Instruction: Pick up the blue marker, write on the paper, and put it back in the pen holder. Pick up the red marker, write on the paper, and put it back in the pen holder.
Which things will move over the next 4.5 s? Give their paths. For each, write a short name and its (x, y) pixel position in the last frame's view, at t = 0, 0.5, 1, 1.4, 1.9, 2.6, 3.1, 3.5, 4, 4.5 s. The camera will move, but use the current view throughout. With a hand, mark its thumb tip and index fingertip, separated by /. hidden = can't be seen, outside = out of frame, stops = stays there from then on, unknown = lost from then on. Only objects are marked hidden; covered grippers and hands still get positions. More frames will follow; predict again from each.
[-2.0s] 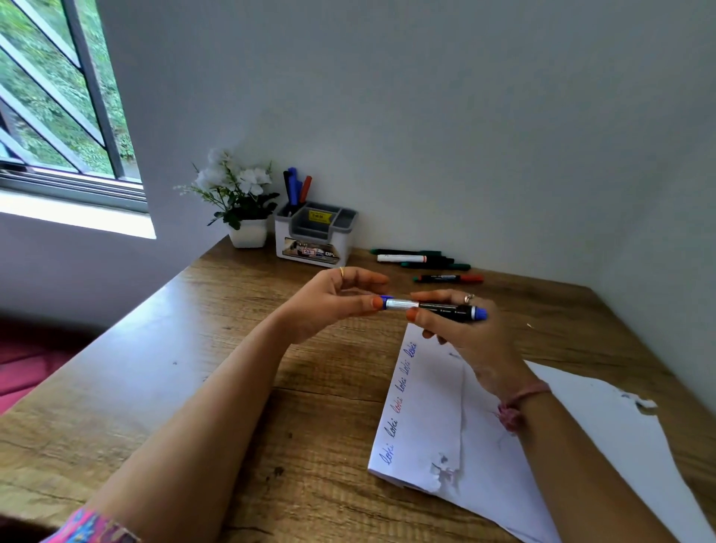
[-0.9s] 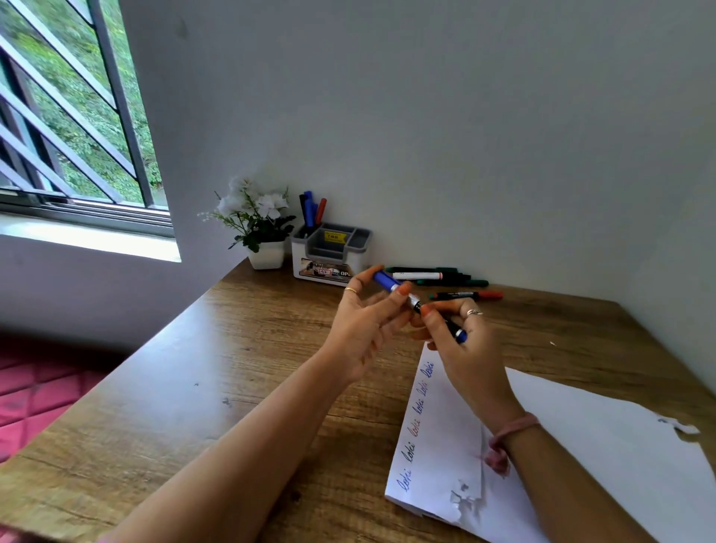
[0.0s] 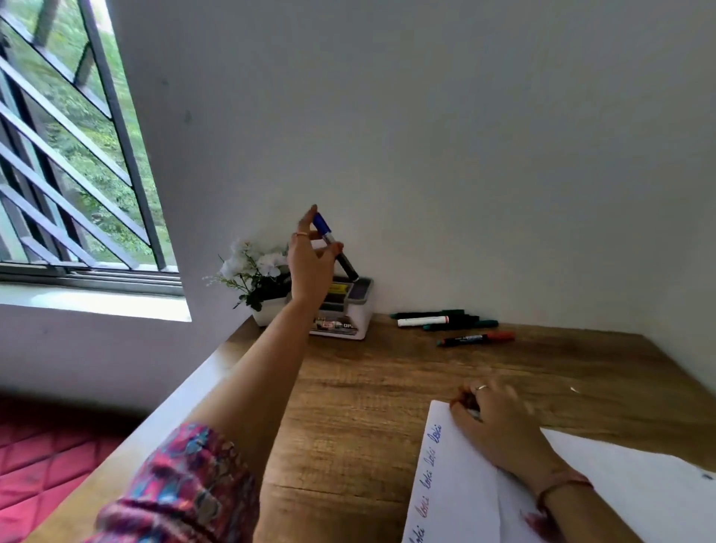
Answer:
blue-capped marker: (335, 246) (358, 263) (360, 272) stops
red-capped marker: (475, 339) (475, 339) (475, 339) (475, 336) (437, 327) (424, 371) (461, 351) (464, 353) (473, 365) (489, 467)
left hand: (341, 245)/(317, 207) (363, 269)/(356, 239) (365, 252)/(355, 231) (449, 335)/(441, 325) (420, 313)/(416, 312) (417, 337)/(414, 327) (447, 379)/(449, 406) (446, 376)/(451, 397) (426, 497)/(439, 418) (420, 513)/(437, 417)
right hand: (451, 395)/(456, 385) (447, 389)/(449, 378) (446, 388)/(448, 375) (447, 388)/(451, 378) (453, 390)/(457, 382) (404, 382)/(409, 374) (432, 369)/(425, 371) (439, 367)/(424, 373) (438, 381)/(443, 376) (451, 525)/(437, 517)

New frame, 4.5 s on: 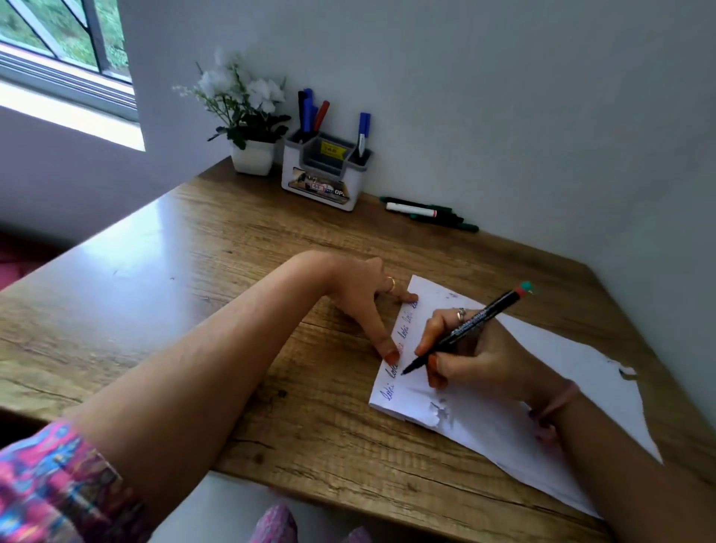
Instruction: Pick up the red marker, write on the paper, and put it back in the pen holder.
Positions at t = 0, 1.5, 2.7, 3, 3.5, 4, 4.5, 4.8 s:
red-capped marker: (468, 327) (460, 330) (459, 325) (463, 324) (494, 306) (499, 298) (484, 295) (487, 302)
left hand: (397, 354)/(419, 288) (393, 360)/(416, 288) (394, 360)/(417, 286) (392, 358)/(415, 275) (398, 285)/(398, 292) (404, 282)/(420, 270) (408, 291)/(427, 279) (409, 293)/(429, 283)
right hand: (429, 362)/(418, 355) (424, 362)/(414, 361) (421, 357)/(419, 358) (428, 354)/(422, 354) (462, 296)/(440, 289) (455, 293)/(458, 287) (438, 303)/(437, 279) (436, 305)/(434, 284)

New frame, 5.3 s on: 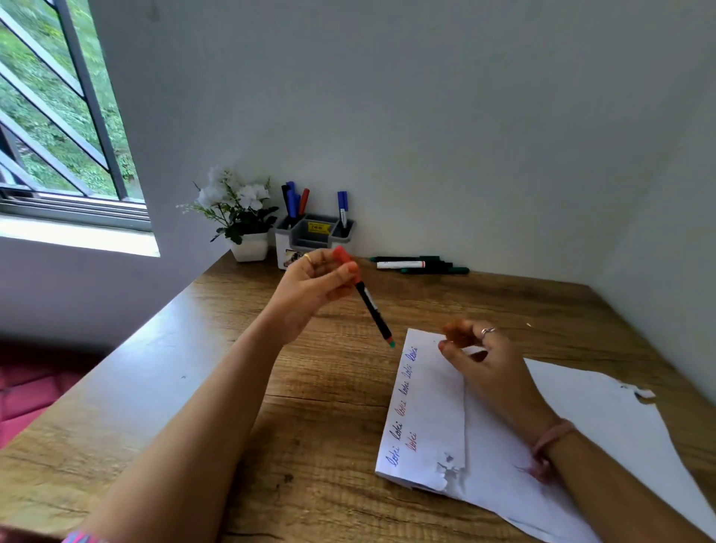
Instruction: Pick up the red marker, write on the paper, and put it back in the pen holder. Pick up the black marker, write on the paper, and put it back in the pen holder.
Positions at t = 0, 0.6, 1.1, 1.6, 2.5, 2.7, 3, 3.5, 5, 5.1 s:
red-capped marker: (366, 297) (315, 251) (326, 188) (335, 203) (340, 209) stops
white marker with black cap: (409, 264) (409, 264) (409, 264) (409, 264) (416, 265) (413, 258) (384, 245) (380, 294) (429, 299) (429, 299)
left hand: (351, 271)/(355, 259) (297, 231)/(283, 213) (321, 168)/(309, 151) (341, 193)/(333, 177) (388, 262)/(389, 255) (395, 254)/(393, 242) (383, 208)/(376, 200) (382, 248)/(378, 237) (419, 289)/(427, 312) (419, 289)/(426, 313)
right hand: (442, 341)/(444, 325) (428, 336)/(433, 343) (419, 326)/(429, 333) (414, 323)/(418, 322) (419, 322)/(425, 325) (419, 320)/(425, 326) (423, 318)/(433, 332) (385, 304)/(384, 304) (412, 302)/(397, 308) (411, 304)/(396, 307)

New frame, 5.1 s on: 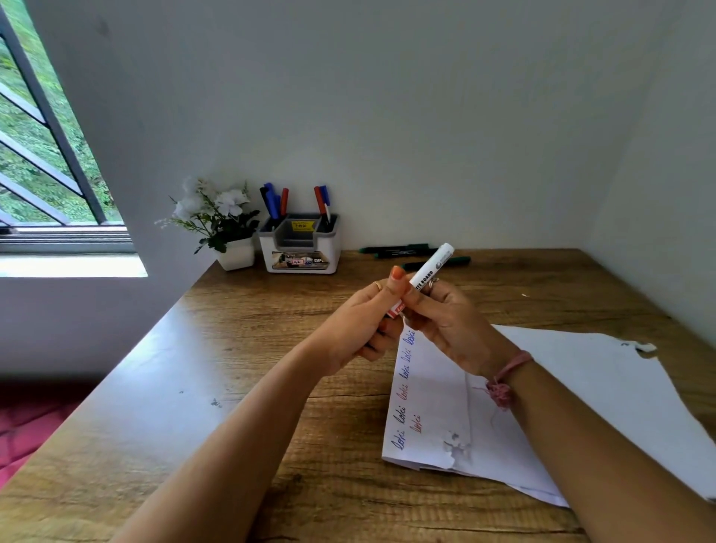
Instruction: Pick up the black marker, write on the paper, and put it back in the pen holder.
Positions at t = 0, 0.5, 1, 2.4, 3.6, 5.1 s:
white marker with black cap: (418, 282) (461, 251) (433, 336) (443, 349) (445, 341) (436, 326)
left hand: (406, 273)/(418, 297) (384, 270)/(396, 295) (406, 377)/(412, 331) (408, 384)/(413, 329) (408, 369)/(414, 329) (386, 353)/(388, 294)
right hand: (400, 289)/(386, 294) (453, 248)/(431, 254) (417, 357)/(410, 350) (423, 375)/(433, 371) (426, 363)/(433, 359) (429, 326)/(428, 319)

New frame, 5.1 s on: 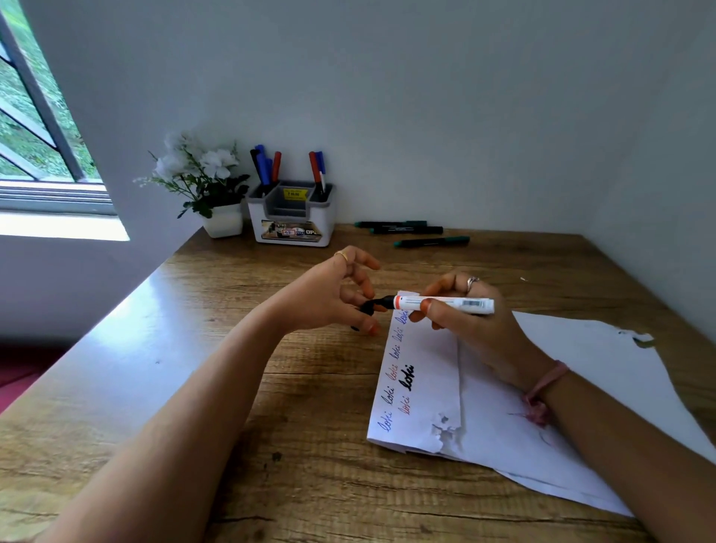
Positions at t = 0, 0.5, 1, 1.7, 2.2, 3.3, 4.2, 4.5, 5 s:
white marker with black cap: (434, 305) (423, 311) (413, 322) (407, 314) (408, 292) (299, 204) (318, 178) stops
left hand: (378, 331)/(383, 269) (378, 334)/(392, 277) (370, 343)/(380, 296) (363, 319)/(375, 306) (369, 285)/(387, 275) (276, 174)/(260, 165) (321, 156)/(307, 145) (325, 150)/(316, 138) (412, 241)/(404, 224)
right hand: (425, 305)/(424, 298) (413, 315)/(412, 306) (411, 332)/(403, 315) (410, 321)/(402, 301) (420, 300)/(420, 287) (419, 318)/(419, 304) (417, 308)/(409, 295) (427, 311)/(409, 294) (428, 310)/(411, 293)

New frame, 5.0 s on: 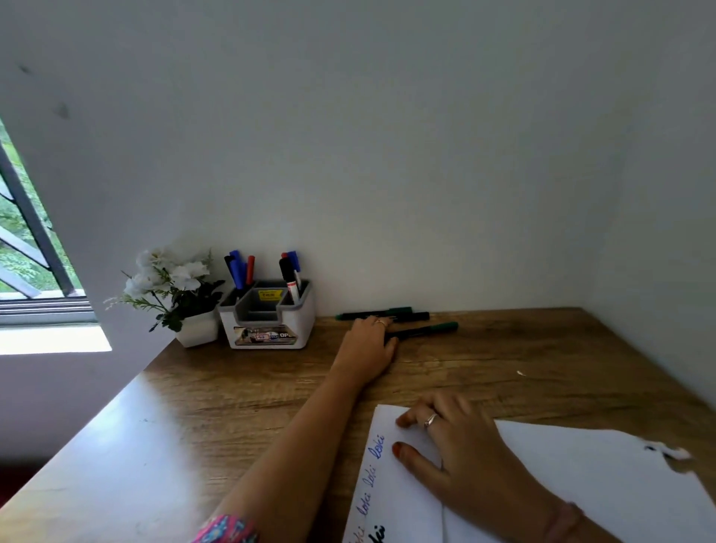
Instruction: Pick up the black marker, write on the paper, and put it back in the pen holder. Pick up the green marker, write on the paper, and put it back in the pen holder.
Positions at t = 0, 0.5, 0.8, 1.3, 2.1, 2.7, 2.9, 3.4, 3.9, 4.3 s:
green-capped marker: (418, 331) (356, 335) (307, 376) (327, 402) (388, 403) (410, 371) (431, 368) (424, 419) (425, 431) (426, 433)
left hand: (395, 335)/(387, 315) (339, 305)/(331, 295) (297, 323)/(295, 315) (321, 341)/(320, 331) (373, 383)/(405, 424) (389, 389)/(398, 410) (342, 372)/(364, 394) (379, 466)/(388, 417) stops
right hand: (400, 446)/(388, 410) (402, 436)/(398, 408) (402, 438)/(399, 409) (377, 427)/(380, 411) (366, 395)/(363, 402) (384, 369)/(378, 384) (392, 369)/(397, 376) (393, 459)/(385, 449) (399, 471)/(396, 467) (402, 479)/(399, 473)

